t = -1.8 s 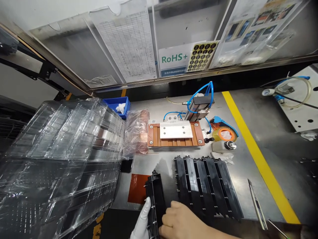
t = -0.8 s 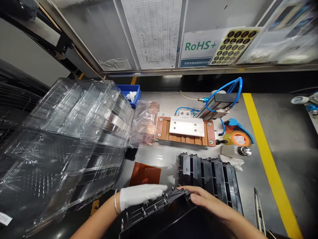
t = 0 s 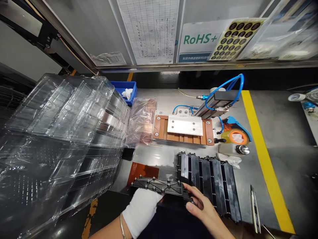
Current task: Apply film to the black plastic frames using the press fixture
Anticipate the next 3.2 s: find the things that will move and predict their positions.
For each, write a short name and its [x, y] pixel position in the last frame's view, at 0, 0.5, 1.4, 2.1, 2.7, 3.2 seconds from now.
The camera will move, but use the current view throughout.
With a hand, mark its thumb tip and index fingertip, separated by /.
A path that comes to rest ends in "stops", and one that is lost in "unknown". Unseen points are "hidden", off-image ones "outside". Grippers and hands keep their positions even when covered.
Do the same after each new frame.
left hand: [164, 198]/[170, 197] [174, 209]/[182, 208] [181, 213]/[187, 219] [166, 211]/[181, 202] [173, 215]/[175, 218] [180, 208]/[193, 212]
right hand: [186, 202]/[180, 184] [194, 197]/[184, 183] [186, 199]/[179, 187] [181, 207]/[177, 189] [186, 209]/[179, 190] [187, 212]/[179, 187]

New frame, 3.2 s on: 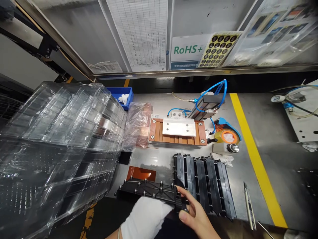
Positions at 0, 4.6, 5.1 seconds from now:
small white wiping cloth: [229, 137] [156, 177] [167, 172]
left hand: [175, 205]/[187, 209] [159, 180]/[164, 174] unknown
right hand: [181, 209]/[174, 187] [164, 190]/[150, 177] [173, 182]/[162, 169]

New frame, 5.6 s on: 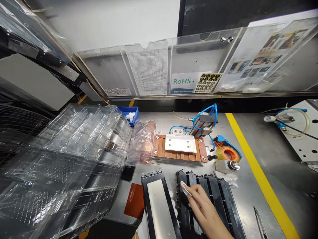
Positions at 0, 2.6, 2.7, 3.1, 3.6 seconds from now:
black plastic frame: [160, 208] [160, 233] [161, 238] [163, 237] hidden
small white wiping cloth: [185, 189] hidden outside outside outside
left hand: [155, 184]/[168, 197] [150, 208]/[157, 204] [151, 211]/[157, 207] [154, 210]/[163, 206] unknown

